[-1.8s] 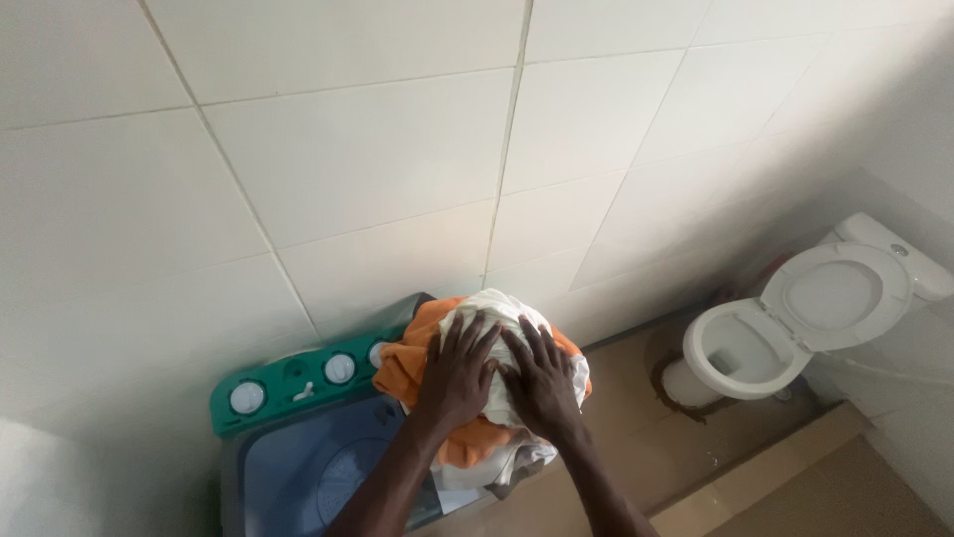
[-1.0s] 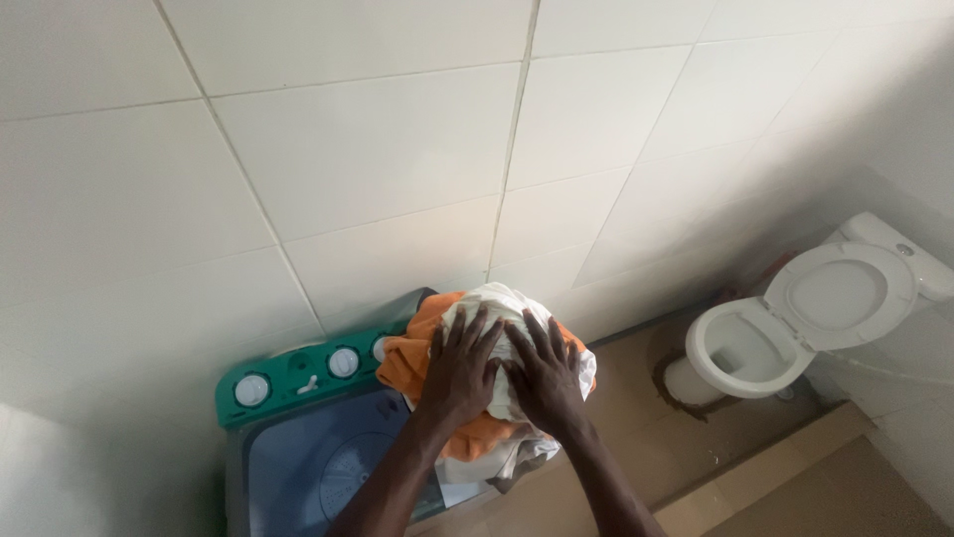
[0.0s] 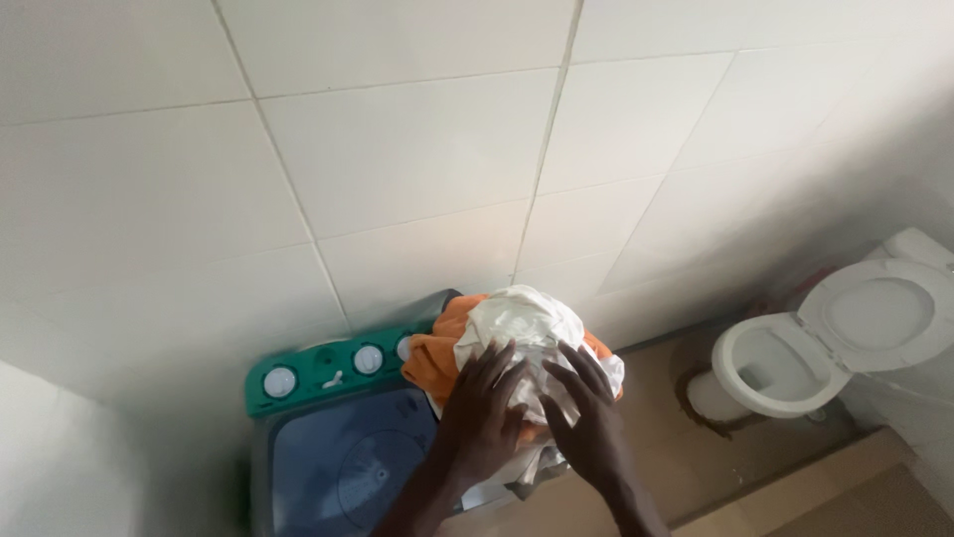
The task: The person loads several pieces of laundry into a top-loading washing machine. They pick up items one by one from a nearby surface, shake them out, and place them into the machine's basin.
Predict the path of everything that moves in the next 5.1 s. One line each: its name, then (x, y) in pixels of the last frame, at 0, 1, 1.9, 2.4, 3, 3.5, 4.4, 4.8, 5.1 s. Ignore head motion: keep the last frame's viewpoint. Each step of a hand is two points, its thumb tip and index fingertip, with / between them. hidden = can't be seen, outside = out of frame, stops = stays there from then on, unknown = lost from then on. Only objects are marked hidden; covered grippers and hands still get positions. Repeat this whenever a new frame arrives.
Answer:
left hand: (521, 410)/(523, 361) (489, 414)/(488, 373) (487, 416)/(481, 371) (493, 417)/(483, 368) (490, 427)/(477, 376) (485, 422)/(472, 381) (485, 425)/(472, 384) (480, 420)/(476, 393) (472, 438)/(459, 387)
right hand: (544, 400)/(547, 365) (519, 389)/(521, 370) (510, 379)/(510, 359) (509, 381)/(530, 330) (512, 377)/(520, 342) (489, 352)/(497, 314) (492, 355)/(494, 328) (505, 396)/(505, 380) (502, 427)/(502, 402)

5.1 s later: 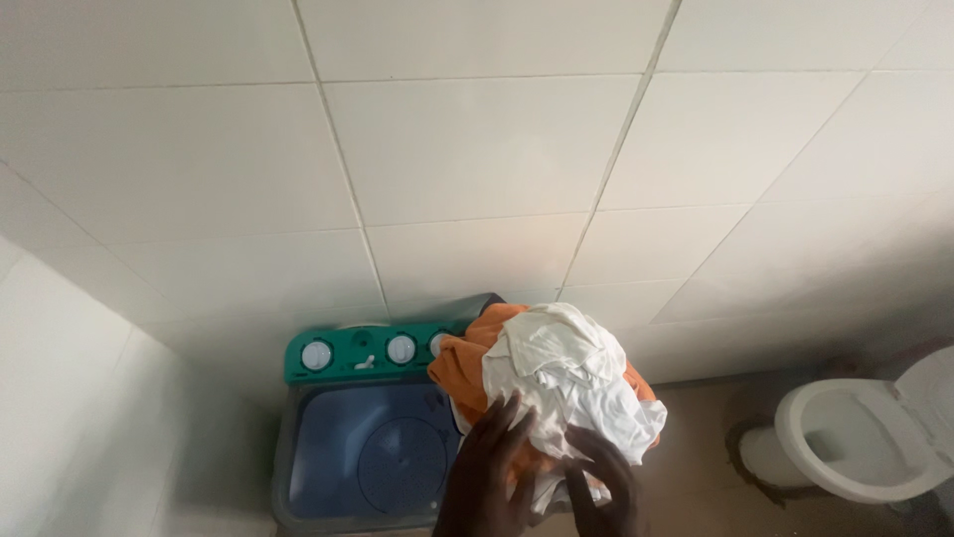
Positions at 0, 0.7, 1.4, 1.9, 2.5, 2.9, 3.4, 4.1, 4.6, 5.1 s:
left hand: (536, 471)/(530, 413) (511, 474)/(507, 414) (496, 516)/(503, 491) (567, 485)/(574, 455) (617, 496)/(627, 458) outside/(519, 507) (618, 531)/(616, 448) (566, 441)/(624, 435) (542, 421)/(596, 413) (524, 388)/(570, 382)
right hand: (568, 463)/(572, 436) (548, 452)/(546, 428) outside/(509, 512) outside/(519, 523) outside/(526, 516) outside/(524, 510) (658, 527)/(690, 478) outside/(750, 515) outside/(721, 486) (759, 490)/(676, 442)

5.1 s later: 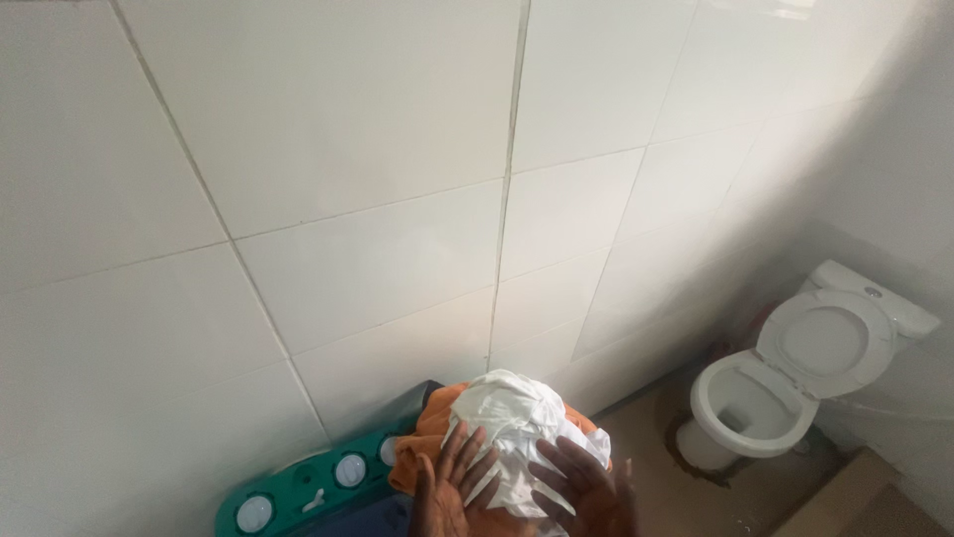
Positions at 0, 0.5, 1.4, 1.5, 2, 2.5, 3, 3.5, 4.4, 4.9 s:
white garment: (516, 428) (516, 428) (516, 428) (516, 428) (516, 428) (516, 428) (490, 411) (516, 421) (503, 444) (541, 474)
laundry pile with orange towel: (444, 452) (444, 452) (444, 452) (444, 452) (444, 452) (444, 452) (444, 452) (444, 452) (453, 472) (478, 491)
left hand: (417, 451)/(462, 428) (420, 453)/(461, 430) (424, 458)/(466, 441) (423, 461)/(466, 442) (454, 489)/(473, 481) (492, 505)/(492, 494) (474, 492)/(492, 478) (488, 503)/(491, 484) (466, 454)/(426, 421) (411, 463)/(409, 454)
right hand: (630, 457)/(563, 445) (616, 454)/(552, 448) (570, 464)/(548, 459) (564, 466)/(547, 459) (537, 462)/(548, 444) (521, 438)/(546, 401) (534, 429)/(542, 423) (584, 405)/(574, 402) (549, 437)/(562, 416) unknown

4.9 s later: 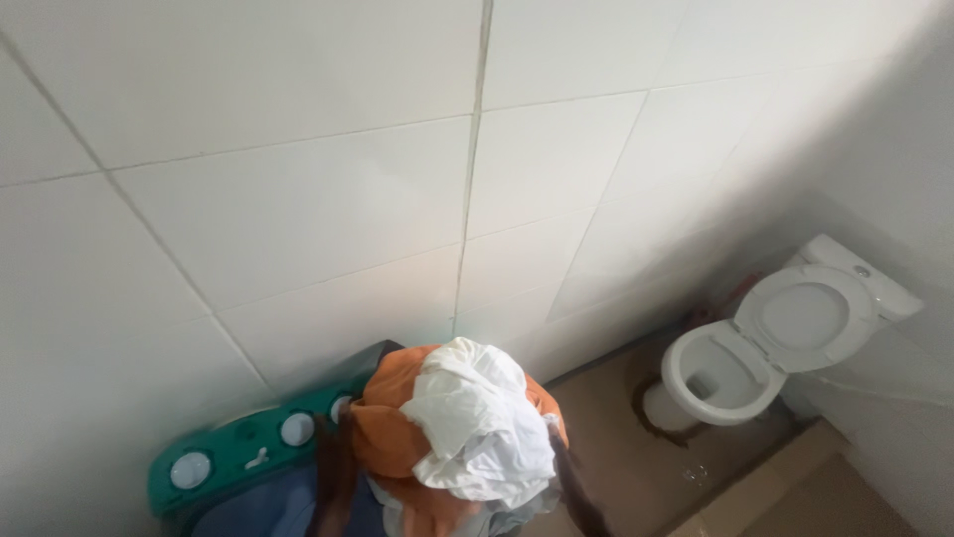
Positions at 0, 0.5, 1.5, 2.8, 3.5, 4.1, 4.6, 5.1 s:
white garment: (480, 422) (485, 444) (464, 467) outside hidden hidden hidden hidden
laundry pile with orange towel: (417, 439) (424, 451) (393, 460) outside outside hidden hidden hidden
left hand: (345, 414)/(344, 404) (367, 434)/(389, 432) (361, 447)/(385, 450) outside outside unknown

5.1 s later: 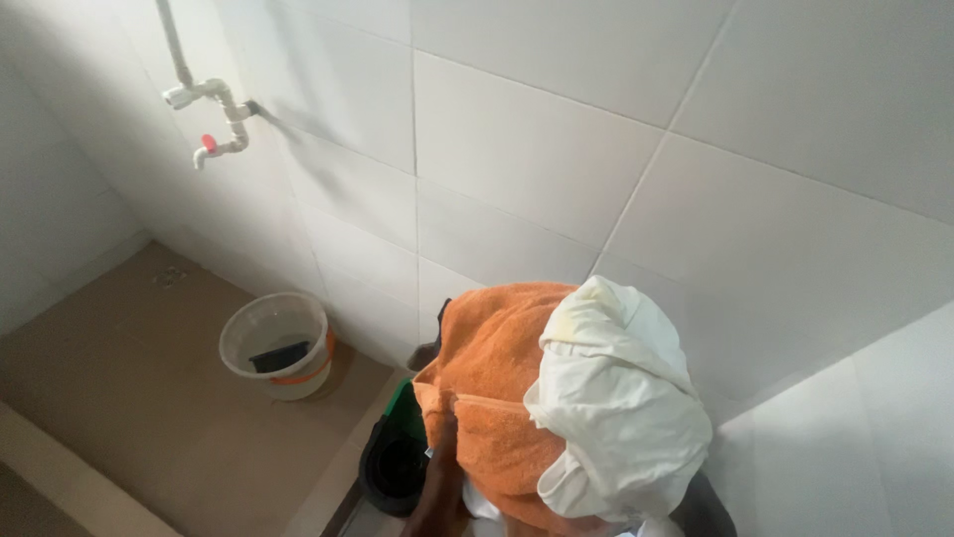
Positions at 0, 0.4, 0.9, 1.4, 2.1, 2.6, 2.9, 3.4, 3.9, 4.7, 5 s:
white garment: (619, 403) (618, 385) (642, 374) (642, 374) (642, 374) (642, 374) (642, 374) (663, 365) (608, 340) (612, 363) (607, 352)
laundry pile with orange towel: (508, 406) (525, 416) (529, 429) (546, 428) stops
left hand: (452, 404)/(470, 400) (487, 409)/(509, 404) (481, 413)/(468, 403) (558, 422)/(544, 361) (596, 407)/(618, 363) (588, 408)/(596, 356) (592, 403)/(610, 350) (604, 351)/(608, 338) (555, 308)/(574, 314) (590, 371)/(593, 360) (571, 289)/(613, 291)

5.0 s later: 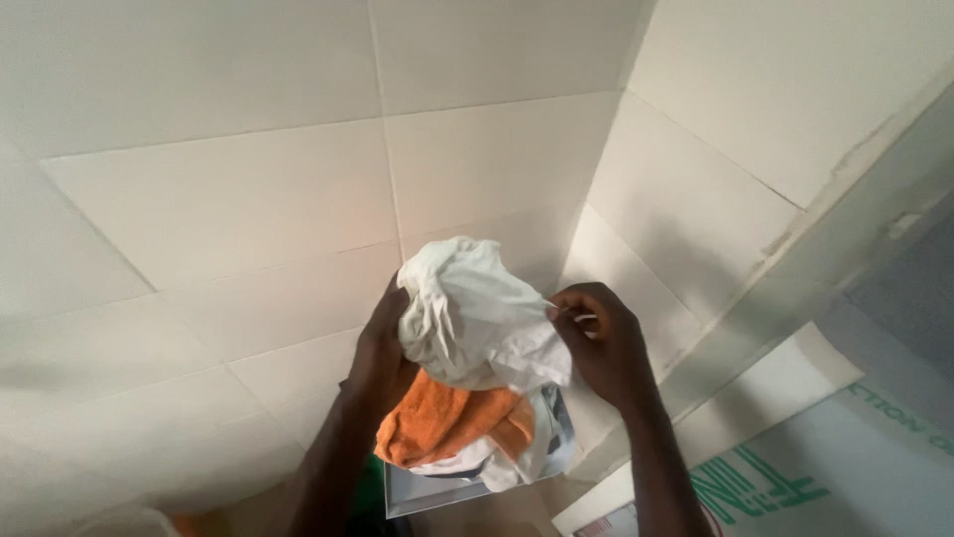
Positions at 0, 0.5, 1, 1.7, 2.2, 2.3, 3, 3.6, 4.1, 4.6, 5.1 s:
white garment: (474, 313) (520, 389) (502, 384) (495, 407) (492, 410) (493, 410) (479, 384) (479, 421) (475, 422) (541, 473) outside
left hand: (399, 290)/(429, 266) (432, 299)/(450, 283) (369, 299)/(392, 313) (348, 296)/(381, 290) (369, 302)/(407, 302) (374, 292)/(416, 292) (400, 278)/(424, 316) (448, 392)/(485, 355) (462, 396)/(484, 360) (508, 445)/(506, 397) outside
right hand: (551, 315)/(551, 301) (608, 286)/(600, 279) (625, 292)/(610, 277) (600, 355)/(604, 335) (596, 396)/(590, 370) (593, 386)/(595, 371) (575, 337)/(569, 358) (520, 413)/(519, 371) (475, 491)/(518, 397) (543, 531)/(578, 471) outside

